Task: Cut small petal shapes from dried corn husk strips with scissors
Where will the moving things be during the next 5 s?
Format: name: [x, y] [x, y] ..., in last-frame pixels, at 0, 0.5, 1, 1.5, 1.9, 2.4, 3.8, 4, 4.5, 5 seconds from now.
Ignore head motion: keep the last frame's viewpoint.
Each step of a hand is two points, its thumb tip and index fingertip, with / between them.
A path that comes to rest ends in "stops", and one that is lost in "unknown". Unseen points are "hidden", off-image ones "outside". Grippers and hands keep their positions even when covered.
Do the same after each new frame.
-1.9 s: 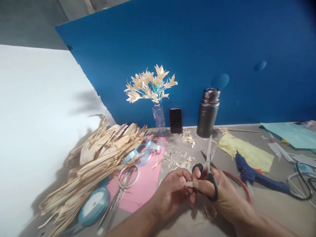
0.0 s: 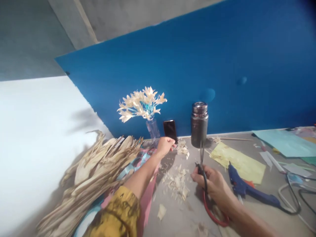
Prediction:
black-handled scissors: [202, 168] [198, 174] [199, 172] [197, 176] [196, 173] [197, 182] [198, 178] stops
small corn husk piece: [161, 211] [160, 218] [163, 212] [172, 195] [179, 182] [182, 198] [183, 195] stops
left hand: [177, 141]/[176, 141] [160, 220]/[161, 212] [162, 204]/[167, 206] [178, 187]/[179, 182] [182, 179]/[177, 181] [183, 194]/[183, 197] [183, 191]/[185, 195] [186, 191]/[183, 194] stops
right hand: [193, 173]/[195, 178] [189, 177]/[193, 183] [190, 174]/[195, 179] [190, 180]/[195, 183] [186, 185]/[188, 180] [183, 198]/[190, 190] [186, 194]/[191, 187] [183, 194]/[188, 188] [186, 189]/[187, 187] [186, 191]/[188, 190]

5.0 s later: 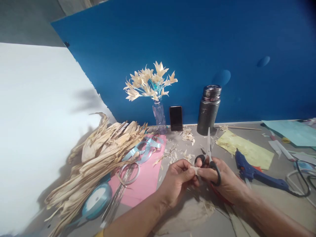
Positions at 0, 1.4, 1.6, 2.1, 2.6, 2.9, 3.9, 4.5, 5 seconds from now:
black-handled scissors: [209, 159] [190, 173] [190, 174] [189, 176] [189, 176] [195, 169] [196, 181] [195, 179] [194, 177]
small corn husk piece: [195, 170] [180, 156] [179, 157] [178, 157] [177, 157] [181, 157] [178, 161] [178, 159] [177, 157]
left hand: [196, 170]/[192, 173] [182, 160]/[178, 163] [181, 161]/[179, 164] [180, 161]/[177, 162] [180, 161]/[177, 163] [182, 160]/[178, 161] [178, 165]/[177, 164] [179, 161]/[177, 162] [177, 158]/[174, 158]
right hand: [197, 169]/[197, 169] [188, 180]/[193, 195] [186, 183]/[195, 199] [187, 188]/[198, 199] [186, 186]/[199, 203] [193, 177]/[200, 195] [197, 194]/[210, 208] [193, 192]/[211, 205] [189, 190]/[208, 202]

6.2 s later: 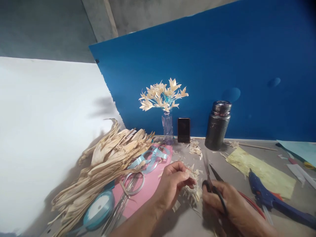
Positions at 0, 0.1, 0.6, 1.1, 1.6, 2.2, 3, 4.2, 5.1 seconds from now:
black-handled scissors: [209, 181] [213, 178] [219, 181] [201, 191] [201, 191] [201, 191] [201, 191] [216, 177] [227, 178]
small corn husk piece: [191, 174] [192, 177] [201, 182] [190, 172] [190, 173] [190, 172] [191, 173] [197, 180] [210, 189]
left hand: [191, 176]/[187, 177] [193, 181]/[190, 181] [203, 184]/[197, 185] [190, 175]/[188, 177] [192, 176]/[188, 177] [192, 175]/[188, 177] [192, 175]/[187, 176] [198, 179]/[193, 180] [204, 186]/[201, 192]
right hand: [198, 195]/[208, 204] [200, 192]/[204, 192] [201, 185]/[206, 185] [197, 201]/[206, 219] [195, 203]/[208, 220] [198, 202]/[210, 220] [197, 202]/[211, 221] [201, 187]/[205, 187] [211, 189]/[213, 192]

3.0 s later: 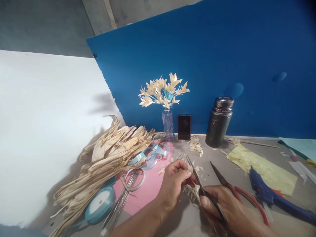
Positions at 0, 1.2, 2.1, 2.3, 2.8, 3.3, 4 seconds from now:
black-handled scissors: [202, 188] [216, 174] [228, 176] [227, 176] [215, 178] [205, 194] [205, 194]
small corn husk piece: [191, 170] [198, 177] [210, 187] [205, 183] [193, 173] [190, 172] [189, 171]
left hand: [192, 172]/[188, 173] [199, 177]/[194, 177] [205, 183]/[201, 189] [206, 182]/[204, 185] [195, 174]/[193, 175] [191, 173]/[188, 175] [189, 173]/[187, 173]
right hand: [198, 199]/[211, 217] [201, 184]/[206, 185] [212, 186]/[213, 189] [207, 183]/[210, 185] [209, 190]/[208, 196] [204, 209]/[214, 219] [199, 210]/[214, 220]

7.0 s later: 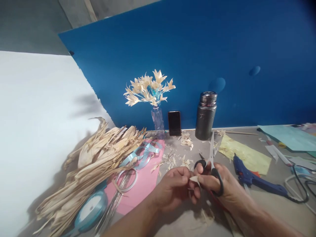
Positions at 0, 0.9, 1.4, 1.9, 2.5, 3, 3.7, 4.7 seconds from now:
black-handled scissors: [211, 165] [217, 148] [212, 157] [206, 163] [204, 164] [207, 162] [210, 159] [216, 155]
small corn husk piece: [194, 179] [182, 136] hidden hidden hidden hidden hidden hidden
long corn husk strip: hidden hidden [187, 218] [187, 218] [187, 218] [187, 218] [187, 218] [199, 154]
pile of corn husk trimmings: [178, 163] [178, 163] [178, 163] [178, 163] [178, 163] [178, 163] [183, 170] [189, 190]
left hand: [188, 179]/[189, 183] [183, 131]/[182, 131] [161, 191]/[162, 194] [169, 208]/[170, 211] [163, 179]/[163, 182] [159, 194]/[165, 196] [192, 195]/[182, 158] [201, 210]/[204, 181]
right hand: [195, 176]/[197, 175] [206, 153]/[207, 157] [200, 160]/[204, 165] [197, 166]/[202, 170] [196, 167]/[202, 170] unknown

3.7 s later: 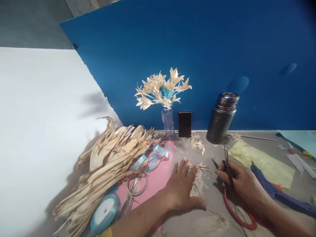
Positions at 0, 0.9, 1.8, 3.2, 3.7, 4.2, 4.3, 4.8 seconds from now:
black-handled scissors: [228, 167] [238, 167] [235, 169] [217, 171] [219, 172] [220, 175] stops
long corn husk strip: [197, 225] [218, 163] [214, 164] [201, 167] [202, 170] [202, 170] stops
pile of corn husk trimmings: [198, 179] [208, 205] [202, 198] outside hidden hidden hidden hidden
left hand: [209, 205]/[195, 163] [220, 223]/[220, 190] [186, 179]/[186, 176] outside/[199, 190] unknown
right hand: [216, 169]/[221, 174] [224, 175]/[229, 180] [221, 175]/[224, 177] [211, 177]/[213, 178] [213, 180]/[216, 181] [215, 182]/[216, 182] stops

